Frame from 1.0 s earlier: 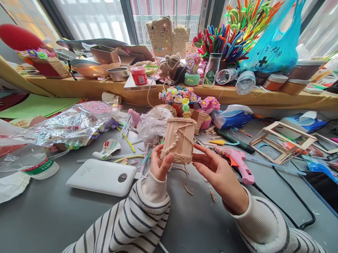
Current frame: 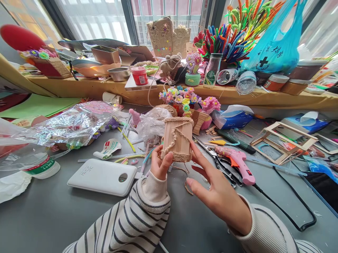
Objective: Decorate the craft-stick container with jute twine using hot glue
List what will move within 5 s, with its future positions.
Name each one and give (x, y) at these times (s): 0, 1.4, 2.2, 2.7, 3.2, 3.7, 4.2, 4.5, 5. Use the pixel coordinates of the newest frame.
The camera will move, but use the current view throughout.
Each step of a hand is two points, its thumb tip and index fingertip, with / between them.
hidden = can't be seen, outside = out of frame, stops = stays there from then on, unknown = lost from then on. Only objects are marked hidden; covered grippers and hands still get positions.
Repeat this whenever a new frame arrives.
craft-stick container: (177, 139) (195, 150) (189, 150) (182, 145) (181, 146) (178, 135) (172, 135) (174, 137) (168, 134)
jute twine strand: (181, 169) (181, 169) (181, 160) (183, 166) (184, 165) (188, 157) (186, 160) (190, 159) (178, 153)
right hand: (190, 181)/(192, 143) (208, 149)/(209, 154) (202, 155)/(210, 140) (189, 172)/(189, 173) (189, 170)/(190, 172) (194, 165)/(194, 165) (196, 171)/(196, 168) (209, 166)/(206, 162) (228, 175)/(226, 173)

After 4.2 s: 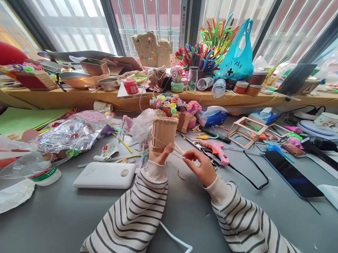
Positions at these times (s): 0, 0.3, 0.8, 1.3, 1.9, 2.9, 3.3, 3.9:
craft-stick container: (164, 134) (165, 135) (160, 134) (160, 135) (160, 135) (159, 135) (155, 135) (151, 135)
large black-handled scissors: (203, 152) (203, 152) (203, 152) (204, 154) (200, 166) (204, 172) (190, 188) (188, 186)
jute twine strand: (176, 151) (179, 150) (169, 148) (169, 148) (169, 148) (168, 149) (163, 147) (160, 145)
left hand: (172, 143)/(163, 134) (173, 142)/(162, 135) (168, 142)/(155, 134) unknown
right hand: (184, 159)/(184, 157) (193, 154)/(192, 152) (210, 162)/(209, 161) (212, 163)/(209, 161) (199, 171)/(203, 172) (206, 193)/(201, 186) (215, 230)/(200, 217) (209, 223)/(197, 215)

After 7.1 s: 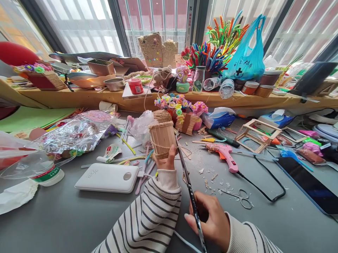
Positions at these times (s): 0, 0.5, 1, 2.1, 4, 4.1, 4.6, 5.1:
craft-stick container: (163, 139) (164, 139) (164, 139) (187, 145) (174, 139) (172, 139) (166, 137) (182, 142)
large black-handled scissors: (191, 193) (190, 192) (203, 184) (209, 192) stops
jute twine strand: (172, 147) (169, 147) (166, 147) (186, 146) (173, 152) (171, 153) (160, 146) (179, 147)
right hand: (185, 218)/(196, 217) (185, 215)/(198, 218) (198, 198)/(212, 206) (202, 138)/(202, 141) (177, 171)/(177, 173) (179, 169)/(179, 172) (199, 140)/(198, 136) (201, 140)/(201, 133)

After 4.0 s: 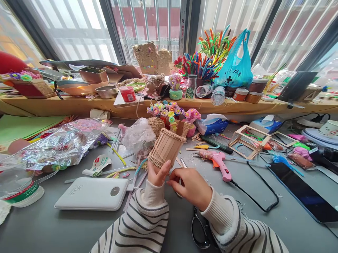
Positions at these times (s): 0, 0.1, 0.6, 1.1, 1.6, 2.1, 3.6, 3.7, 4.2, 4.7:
craft-stick container: (166, 148) (165, 149) (157, 148) (174, 153) (189, 160) (189, 163) (174, 154) (174, 153) (172, 155) (169, 156)
jute twine strand: (165, 163) (164, 163) (151, 158) (171, 158) hidden hidden (176, 161) (176, 160) (175, 162) (173, 164)
left hand: (168, 160)/(159, 150) (167, 159)/(157, 148) (161, 159)/(149, 143) (181, 170)/(157, 152) (186, 177)/(170, 157) (190, 182)/(169, 156) (164, 159)/(175, 152) (165, 160)/(175, 153) (170, 163)/(177, 155) (171, 164)/(172, 150)
right hand: (169, 183)/(169, 185) (171, 182)/(172, 184) (191, 150)/(191, 145) (192, 151)/(193, 143) (198, 168)/(190, 160) (194, 170)/(187, 156) (185, 166)/(188, 166) (185, 165)/(188, 165) (183, 166)/(187, 166) (179, 168)/(183, 168)

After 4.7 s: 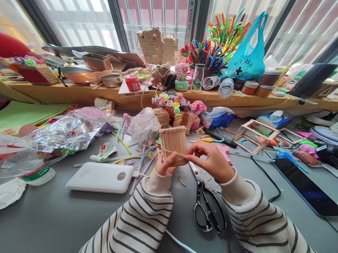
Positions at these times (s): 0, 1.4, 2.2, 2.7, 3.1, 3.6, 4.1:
craft-stick container: (174, 145) hidden (172, 144) (170, 143) (169, 143) (180, 151) (171, 160)
pink hot glue gun: (224, 152) (224, 152) (224, 152) (224, 152) (224, 152) (223, 153) (234, 150)
jute twine strand: (177, 154) (173, 154) (177, 152) (175, 152) (171, 150) (178, 157) (174, 169)
right hand: (184, 157)/(187, 158) (182, 161)/(185, 161) (189, 154)/(188, 154) (189, 154)/(186, 153) (207, 152)/(209, 152) (216, 159)/(225, 160) (230, 157)/(230, 155)

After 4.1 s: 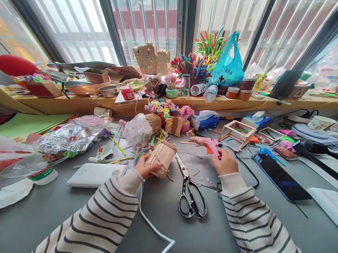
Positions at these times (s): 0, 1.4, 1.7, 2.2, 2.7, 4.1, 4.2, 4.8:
craft-stick container: (161, 159) (166, 169) (166, 169) (166, 169) (166, 169) (162, 169) stops
pink hot glue gun: (210, 145) (213, 144) (210, 145) (208, 145) (204, 148) (178, 155) stops
jute twine strand: (161, 165) (166, 171) (166, 171) (169, 163) (166, 159) (149, 152) stops
left hand: (162, 162)/(153, 155) (156, 177)/(156, 167) (163, 174)/(168, 167) (165, 165)/(168, 168) (165, 164)/(166, 166) (155, 153)/(155, 155) stops
right hand: (214, 154)/(215, 153) (216, 154)/(219, 150) (214, 156)/(216, 151) (207, 156)/(215, 152) (204, 160)/(215, 154) (185, 164)/(193, 158) (185, 164)/(193, 158) (187, 165)/(192, 163)

